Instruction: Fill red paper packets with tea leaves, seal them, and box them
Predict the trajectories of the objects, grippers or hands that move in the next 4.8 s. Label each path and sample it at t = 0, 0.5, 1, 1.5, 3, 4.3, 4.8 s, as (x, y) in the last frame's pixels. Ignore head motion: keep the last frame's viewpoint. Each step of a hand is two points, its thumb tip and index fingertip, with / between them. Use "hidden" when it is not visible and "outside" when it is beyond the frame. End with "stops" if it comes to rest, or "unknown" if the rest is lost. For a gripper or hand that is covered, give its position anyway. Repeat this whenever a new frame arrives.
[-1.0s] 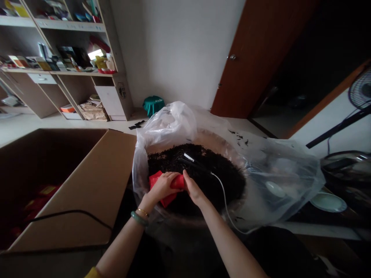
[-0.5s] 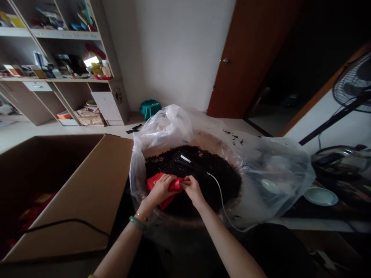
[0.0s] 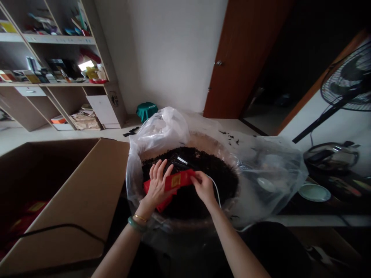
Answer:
red paper tea packet: (177, 181) (179, 177) (179, 180) (178, 181) (165, 169) (171, 161) (170, 161)
left hand: (178, 186)/(171, 164) (179, 182)/(181, 169) (178, 184)/(181, 171) (184, 188)/(183, 175) (167, 172)/(167, 163) (175, 166)/(169, 155) (176, 164)/(170, 155)
right hand: (192, 175)/(192, 175) (189, 178)/(185, 176) (184, 179)/(181, 177) (180, 179)/(177, 181) (182, 177)/(178, 168) (179, 157)/(173, 150) (171, 143)/(168, 143)

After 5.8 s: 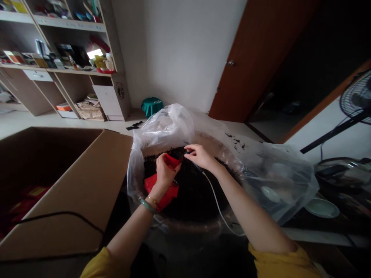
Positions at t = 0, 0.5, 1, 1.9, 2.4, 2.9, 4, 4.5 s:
red paper tea packet: (172, 162) (172, 163) (172, 167) (173, 164) (174, 164) (174, 164) (181, 164) (177, 169)
left hand: (178, 163)/(168, 154) (179, 165)/(171, 157) (176, 169)/(171, 155) (177, 168)/(167, 150) (177, 167)/(166, 149) (179, 167)/(167, 149) (174, 166)/(178, 166) (177, 169)/(178, 163)
right hand: (184, 154)/(181, 148) (186, 151)/(183, 151) (180, 179)/(177, 168) (183, 156)/(178, 154) (179, 159)/(176, 155) (176, 164)/(176, 163) (184, 157)/(185, 160) (180, 168)/(181, 167)

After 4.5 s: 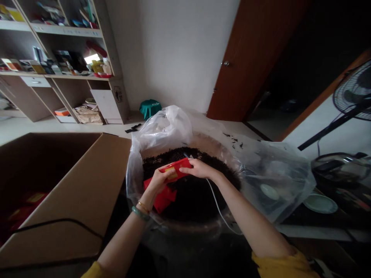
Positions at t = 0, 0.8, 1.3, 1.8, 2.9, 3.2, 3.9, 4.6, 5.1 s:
red paper tea packet: (176, 170) (177, 167) (178, 173) (175, 172) (176, 173) (175, 172) (177, 177) stops
left hand: (176, 170)/(176, 164) (169, 163)/(170, 160) (178, 162)/(176, 164) (183, 166)/(180, 165) (185, 168)/(182, 166) (185, 169)/(182, 168) (187, 173)/(184, 171) (186, 168)/(184, 168) (185, 167)/(183, 168)
right hand: (178, 169)/(180, 168) (184, 161)/(185, 164) (182, 160)/(182, 160) (189, 156)/(192, 151) (187, 162)/(186, 161) (190, 166)/(188, 161) (189, 170)/(187, 162) stops

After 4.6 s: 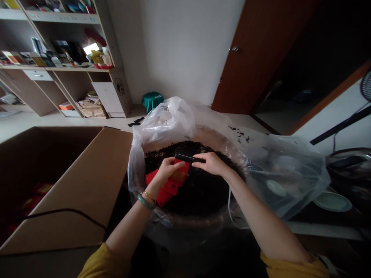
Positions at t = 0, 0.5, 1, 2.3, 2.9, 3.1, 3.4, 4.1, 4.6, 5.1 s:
red paper tea packet: hidden hidden hidden (161, 188) (161, 185) (170, 170) (172, 172) (179, 173) (184, 169) (184, 171)
black handheld heat sealer with white cord: (190, 159) (190, 159) (204, 157) (203, 161) stops
left hand: (187, 163)/(185, 163) (187, 162)/(184, 163) (181, 157)/(180, 162) (161, 163)/(161, 158) (172, 179)/(175, 173) (171, 169)/(176, 168) (174, 166)/(177, 169) (179, 169)/(183, 170) (177, 169)/(179, 171) (176, 170)/(177, 172)
right hand: (192, 164)/(189, 157) (191, 165)/(189, 159) (201, 160)/(204, 156) (142, 144)/(139, 149) (176, 178)/(174, 180) (182, 165)/(180, 160) (181, 170)/(180, 158) (186, 171)/(186, 171) (190, 169)/(191, 169) (192, 170)/(188, 169)

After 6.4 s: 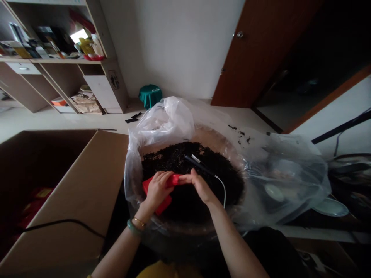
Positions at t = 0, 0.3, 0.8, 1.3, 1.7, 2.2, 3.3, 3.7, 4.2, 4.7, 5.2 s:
red paper tea packet: (173, 180) (162, 171) (158, 169) (167, 167) (170, 167) (173, 169) (169, 172) (176, 173) (172, 177) (179, 171) (179, 173)
left hand: (170, 184)/(173, 173) (163, 175)/(160, 165) (161, 173)/(157, 163) (171, 172)/(168, 162) (175, 173)/(171, 161) (177, 175)/(173, 163) (175, 174)/(168, 160) (180, 179)/(175, 156) (174, 178)/(181, 180) (186, 184)/(183, 173) (179, 172)/(183, 171)

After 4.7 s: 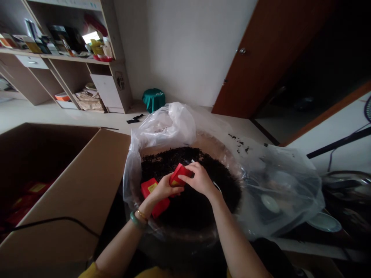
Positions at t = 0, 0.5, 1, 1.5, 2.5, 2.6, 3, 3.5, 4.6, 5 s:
red paper tea packet: (180, 175) (180, 177) (180, 180) (180, 181) (184, 185) (184, 188) (180, 192) (178, 190) (177, 193) (178, 194)
black handheld heat sealer with white cord: (196, 164) (196, 164) (196, 164) (196, 164) (196, 164) (196, 164) (196, 164) (201, 168) (188, 178) (189, 178)
left hand: (186, 189)/(183, 177) (180, 175)/(183, 175) (186, 191)/(180, 167) (184, 187)/(181, 175) (189, 185)/(186, 179) (188, 182)/(186, 178) (185, 175)/(182, 178) (189, 185)/(185, 182) (190, 187)/(184, 186) (190, 188)/(186, 188)
right hand: (180, 175)/(182, 171) (182, 174)/(181, 179) (179, 178)/(180, 186) (182, 177)/(183, 184) (187, 175)/(187, 174) (187, 175)/(187, 176) (186, 175)/(186, 180) (195, 169)/(197, 163) (183, 181)/(183, 174) (185, 181)/(185, 176)

